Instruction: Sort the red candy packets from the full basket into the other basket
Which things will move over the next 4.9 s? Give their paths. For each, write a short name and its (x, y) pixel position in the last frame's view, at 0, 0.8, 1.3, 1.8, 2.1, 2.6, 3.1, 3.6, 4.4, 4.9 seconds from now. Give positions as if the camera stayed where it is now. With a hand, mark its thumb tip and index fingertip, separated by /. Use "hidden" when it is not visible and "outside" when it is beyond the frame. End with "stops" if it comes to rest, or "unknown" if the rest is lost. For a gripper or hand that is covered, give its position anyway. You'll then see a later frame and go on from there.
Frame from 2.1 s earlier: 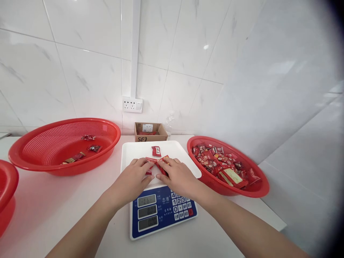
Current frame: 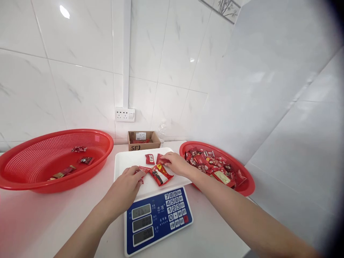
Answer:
large red and yellow candy packet: (161, 174) (161, 174) (161, 174) (161, 174) (160, 176) (163, 174) (163, 173) (162, 173) (173, 171) (173, 171)
medium red candy packet: (143, 171) (144, 171) (144, 172) (146, 173) (143, 176) (147, 173) (147, 175) (147, 175) (144, 171) (167, 161)
red candy packet with circle pattern: (162, 159) (158, 158) (150, 161) (153, 160) (156, 160) stops
left hand: (139, 179)/(147, 175) (140, 179)/(150, 175) (141, 179)/(152, 174) (143, 181)/(150, 175) (144, 182)/(150, 173) (146, 182)/(150, 172) (149, 185)/(154, 176) (152, 186)/(155, 175) (146, 175)/(148, 170) (162, 159)/(161, 158)
right hand: (166, 163)/(159, 160) (161, 160)/(154, 160) (150, 161)/(144, 161) (159, 165)/(151, 164) (163, 173)/(157, 169) (166, 177)/(160, 172) (167, 175)/(160, 172) (165, 175)/(159, 171) (183, 157)/(175, 149) (174, 157)/(178, 170)

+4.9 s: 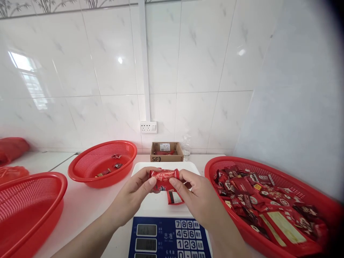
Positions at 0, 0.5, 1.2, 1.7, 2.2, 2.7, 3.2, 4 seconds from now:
medium red candy packet: (164, 179) (167, 185) (163, 178) (198, 159) (182, 167) (177, 163) (171, 174) (166, 171)
red plastic basket: (25, 214) (25, 214) (25, 214) (25, 214) (20, 232) (90, 185) (92, 176) (92, 176)
left hand: (156, 175)/(160, 174) (160, 174)/(157, 187) (168, 183)/(167, 184) unknown
right hand: (171, 176)/(178, 192) (171, 179)/(184, 196) (165, 181)/(163, 185) (205, 155)/(201, 157) (187, 161)/(187, 163) (184, 162)/(183, 162) (173, 169)/(174, 176) (175, 166)/(171, 169)

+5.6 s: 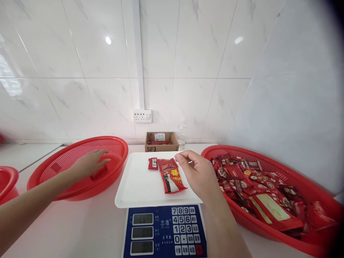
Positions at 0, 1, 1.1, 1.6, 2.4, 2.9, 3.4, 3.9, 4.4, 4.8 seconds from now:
large red and yellow candy packet: (172, 179) (171, 179) (171, 178) (173, 179) (173, 177) (173, 177) (171, 177) (163, 165) (127, 166) (120, 161)
medium red candy packet: (99, 171) (89, 178) stops
red candy packet with circle pattern: (167, 164) (167, 164) (167, 164) (171, 164) (170, 160) (161, 164) (101, 161) (95, 166) stops
right hand: (177, 154)/(176, 162) (171, 188)/(161, 175) (172, 185)/(163, 176) (175, 187)/(163, 176) (175, 156)/(177, 170) (165, 158)/(170, 175) (166, 171)/(164, 170) (170, 170)/(163, 167) (148, 159)/(148, 167) (137, 164)/(139, 180)

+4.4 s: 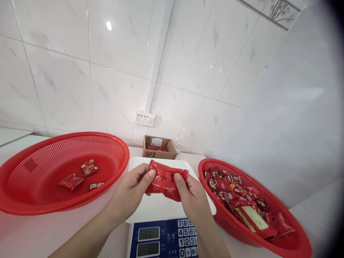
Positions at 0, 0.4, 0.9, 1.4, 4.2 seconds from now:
large red and yellow candy packet: (166, 181) (161, 176) (163, 176) (164, 179) hidden
left hand: (157, 169)/(158, 180) (157, 168)/(155, 173) (154, 170)/(153, 182) (155, 172)/(155, 183) unknown
right hand: (174, 171)/(166, 178) (163, 176)/(158, 192) (159, 184)/(155, 196) (155, 190)/(149, 192) (225, 179)/(225, 176)

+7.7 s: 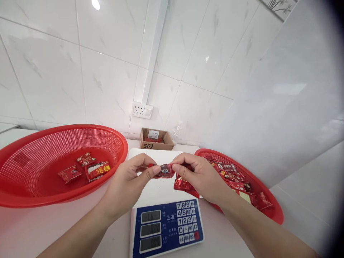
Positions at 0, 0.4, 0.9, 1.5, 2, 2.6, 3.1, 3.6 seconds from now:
shiny red and gold candy packet: (185, 186) (185, 184) (181, 173) (166, 169) (159, 161) (153, 163) (157, 170) (159, 175)
tiny red candy packet: hidden hidden hidden hidden (165, 171) (180, 181) hidden hidden
left hand: (160, 165)/(158, 172) (154, 159)/(153, 169) (156, 160)/(151, 145) (171, 176)/(168, 161) (161, 165)/(161, 154) (158, 166)/(151, 166) (160, 171)/(156, 175) (160, 178)/(162, 172)
right hand: (171, 165)/(171, 171) (172, 162)/(173, 170) (171, 163)/(172, 166) (168, 159)/(163, 151) (164, 166)/(163, 149) (183, 180)/(178, 180) (169, 170)/(165, 165) (164, 164)/(160, 164)

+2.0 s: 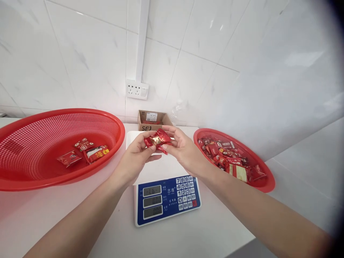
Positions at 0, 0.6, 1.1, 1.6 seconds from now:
shiny red and gold candy packet: (156, 140) (150, 142) (155, 149) (158, 154)
tiny red candy packet: (163, 149) (179, 159) hidden hidden
left hand: (159, 143)/(158, 133) (155, 145)/(148, 145) (158, 150)/(154, 154) (158, 157)/(160, 151)
right hand: (162, 145)/(160, 128) (181, 158)/(177, 158) (168, 149)/(163, 144) (162, 144)/(158, 144)

